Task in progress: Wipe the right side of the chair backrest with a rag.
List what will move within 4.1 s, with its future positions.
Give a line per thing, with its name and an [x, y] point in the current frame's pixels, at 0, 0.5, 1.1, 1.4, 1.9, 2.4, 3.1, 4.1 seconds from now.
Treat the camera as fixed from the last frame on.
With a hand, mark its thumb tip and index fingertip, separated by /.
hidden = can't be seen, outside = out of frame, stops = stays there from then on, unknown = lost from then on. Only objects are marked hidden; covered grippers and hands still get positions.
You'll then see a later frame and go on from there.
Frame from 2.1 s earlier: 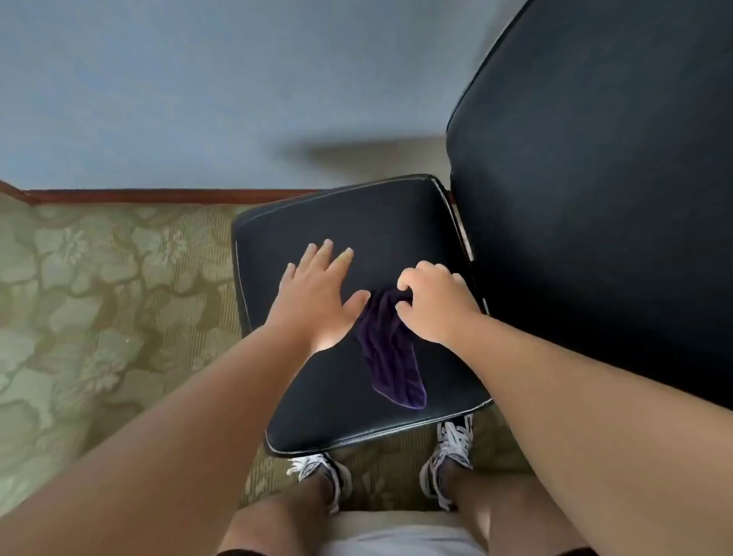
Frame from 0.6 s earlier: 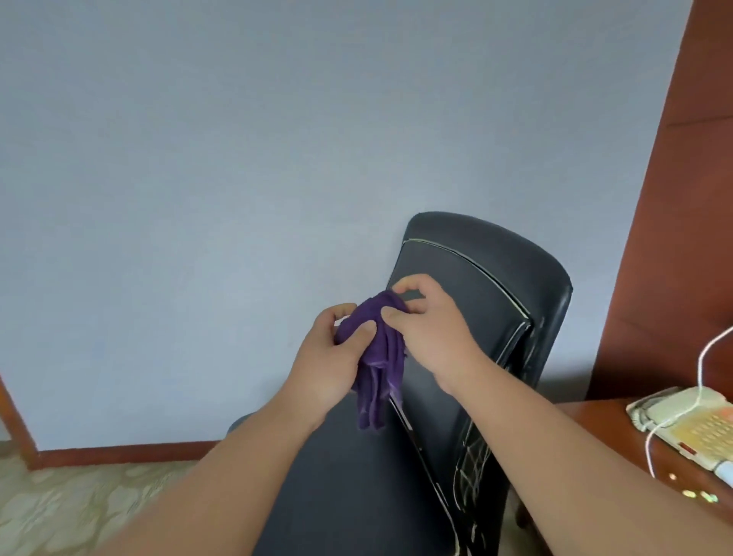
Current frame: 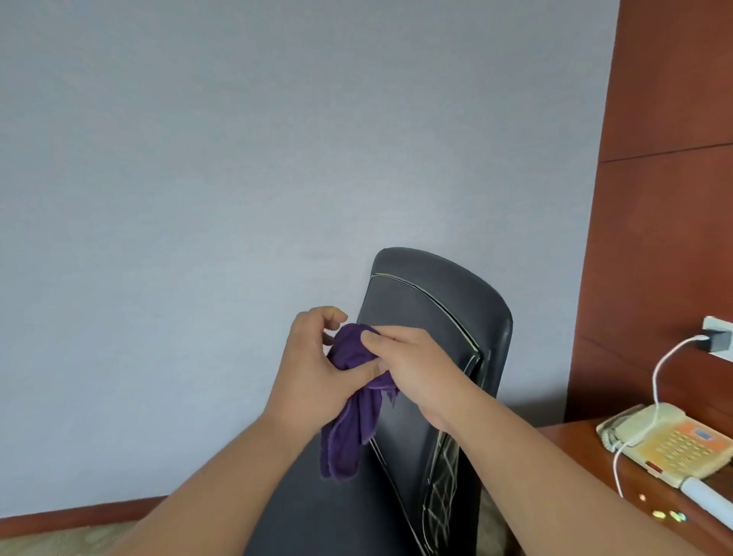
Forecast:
purple rag: [354, 390] [391, 377] [436, 351] [438, 360] [450, 364] [441, 360] [439, 359] [450, 398]
left hand: [387, 363]/[352, 318] [394, 326]/[395, 317] [454, 323]/[443, 302] [461, 328]/[461, 322] [464, 353]/[470, 341] [454, 347]/[450, 333] [454, 343]/[448, 321] [476, 369]/[473, 356]
right hand: [364, 337]/[347, 344] [407, 312]/[395, 325] [464, 278]/[456, 273] [474, 286]/[474, 292] [472, 296]/[474, 295] [471, 300]/[474, 294] [470, 297]/[473, 287] [472, 296]/[476, 287]

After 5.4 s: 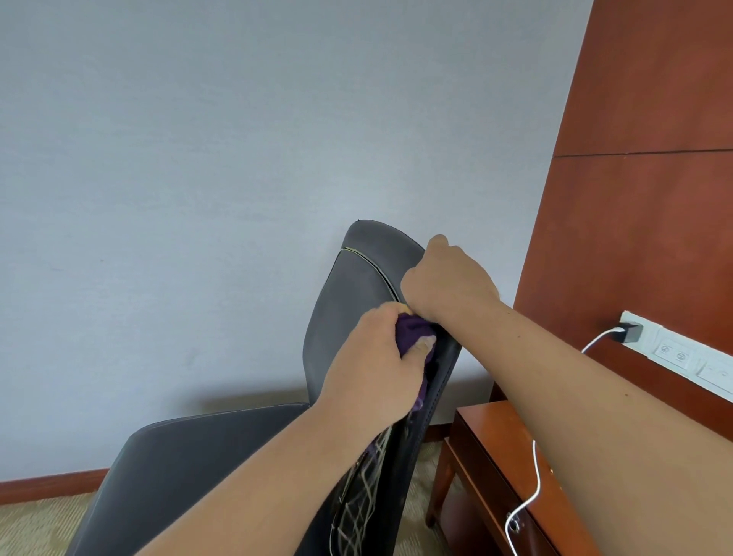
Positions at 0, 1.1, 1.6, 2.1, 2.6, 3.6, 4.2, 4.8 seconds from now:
purple rag: [412, 350] [395, 403] [407, 394] [402, 395] [405, 355] [401, 370] [396, 351] [400, 353]
left hand: [430, 329]/[430, 320] [406, 398]/[396, 374] [421, 397]/[413, 372] [411, 398]/[404, 373] [419, 331]/[420, 318] [410, 335]/[411, 332] [405, 314]/[410, 314] [410, 318]/[405, 309]
right hand: [428, 276]/[432, 266] [427, 274]/[435, 264] [430, 276]/[436, 266] [430, 276]/[435, 266] [426, 275]/[433, 266] [427, 275]/[433, 265] [437, 293]/[435, 305] [437, 286]/[434, 291]

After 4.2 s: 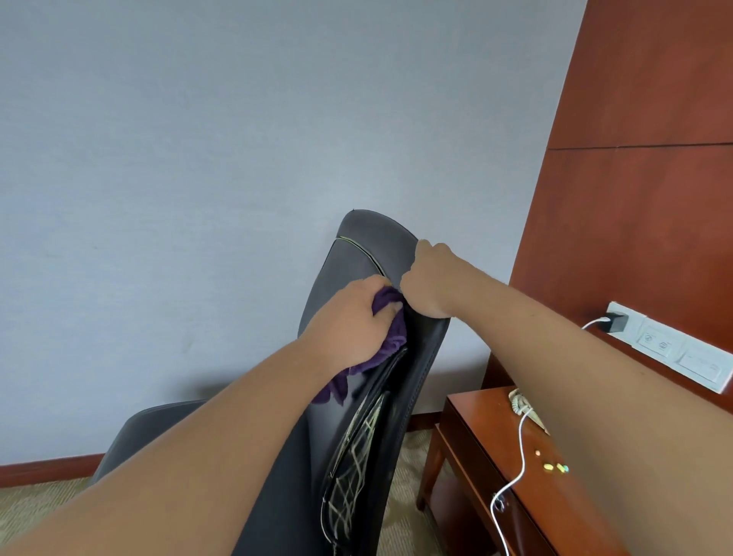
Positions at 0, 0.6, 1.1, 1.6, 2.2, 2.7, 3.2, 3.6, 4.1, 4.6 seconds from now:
purple rag: [384, 334] [387, 333] [389, 384] [415, 376] [409, 358] [390, 363] [362, 410] [358, 355] [358, 417] [385, 385]
left hand: [393, 298]/[398, 298] [397, 300]/[393, 292] [395, 384]/[395, 356] [421, 380]/[420, 349] [412, 354]/[407, 327] [395, 356]/[392, 341] [362, 414]/[366, 389] [359, 363]/[365, 332] [364, 419]/[361, 400] [389, 390]/[382, 375]
right hand: [424, 278]/[422, 289] [424, 271]/[422, 276] [419, 270]/[427, 238] [423, 274]/[429, 243] [422, 271]/[418, 259] [422, 275]/[418, 261] [422, 273]/[423, 243] [421, 275]/[407, 270] [423, 274]/[424, 271] [423, 276]/[417, 274]

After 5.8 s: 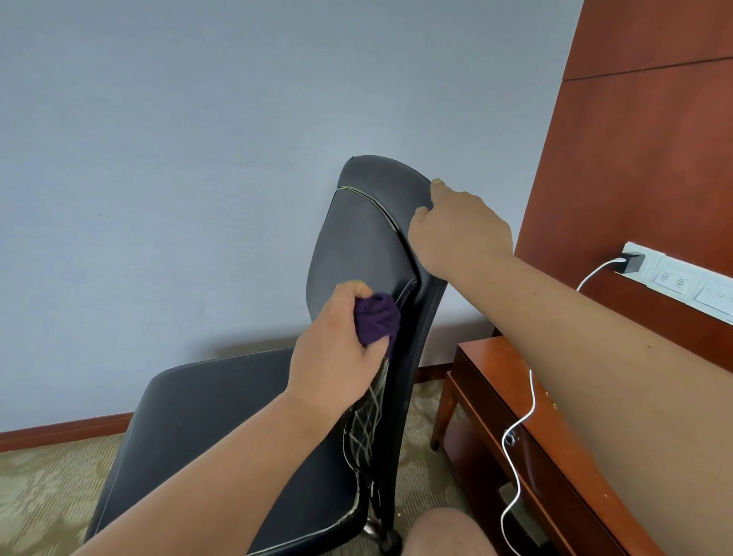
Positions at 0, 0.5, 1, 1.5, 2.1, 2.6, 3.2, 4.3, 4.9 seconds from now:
purple rag: [376, 320] [373, 350] [361, 321] [368, 339] [366, 350] [404, 287] [386, 331] [419, 323] [385, 336]
left hand: [381, 329]/[371, 300] [387, 362]/[369, 330] [369, 313]/[369, 289] [376, 335]/[375, 313] [371, 352]/[374, 329] [417, 274]/[413, 256] [389, 339]/[397, 316] [421, 334]/[429, 307] [396, 345]/[398, 322]
right hand: [433, 210]/[439, 175] [434, 208]/[439, 178] [434, 209]/[438, 178] [437, 213]/[435, 195] [435, 210]/[431, 206] [435, 211]/[434, 214] stops

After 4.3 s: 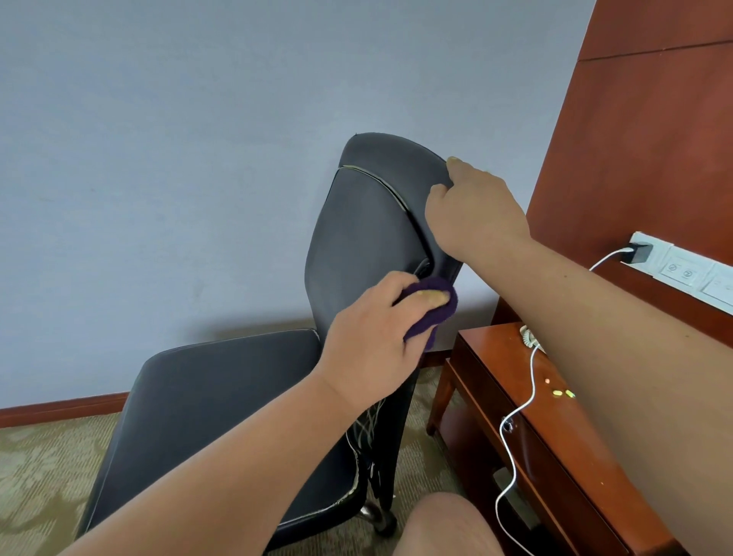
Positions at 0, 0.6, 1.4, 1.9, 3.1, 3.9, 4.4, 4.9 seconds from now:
purple rag: [427, 307] [391, 320] [376, 345] [388, 334] [383, 362] [396, 358] [389, 369] [388, 344]
left hand: [429, 318]/[438, 291] [401, 330]/[405, 306] [378, 354]/[380, 334] [393, 340]/[396, 318] [392, 365]/[395, 347] [404, 352]/[401, 331] [390, 383]/[393, 361] [391, 355]/[392, 328]
right hand: [450, 188]/[447, 190] [449, 189]/[448, 194] [450, 191]/[447, 192] [448, 186]/[446, 172] [448, 190]/[448, 195] [449, 192]/[450, 198] [450, 193]/[451, 198] [449, 192]/[443, 191]

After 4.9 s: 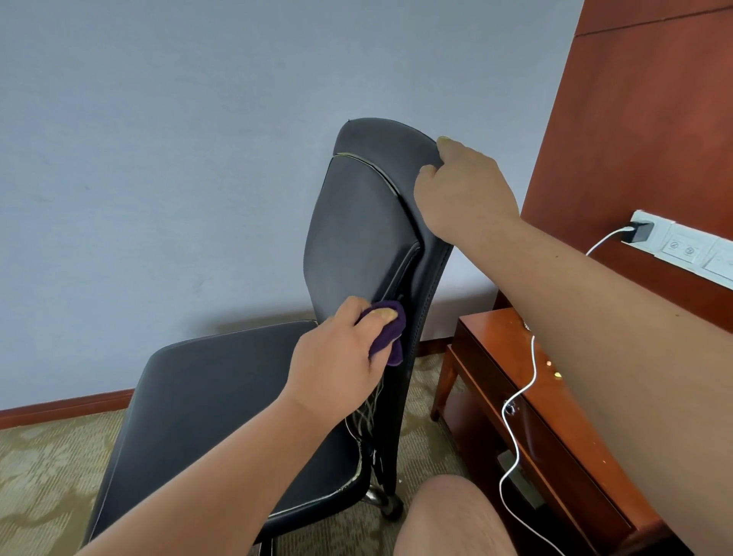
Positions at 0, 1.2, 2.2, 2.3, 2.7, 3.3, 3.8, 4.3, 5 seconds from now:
purple rag: [384, 329] [365, 338] [352, 361] [366, 337] [363, 350] [378, 319] [355, 363] [380, 348] [382, 334]
left hand: [387, 340]/[387, 313] [366, 337]/[360, 322] [359, 354]/[350, 346] [374, 328]/[364, 322] [367, 352]/[355, 341] [380, 319]/[371, 308] [358, 364]/[350, 353] [372, 376]/[382, 340] [375, 356]/[384, 326]

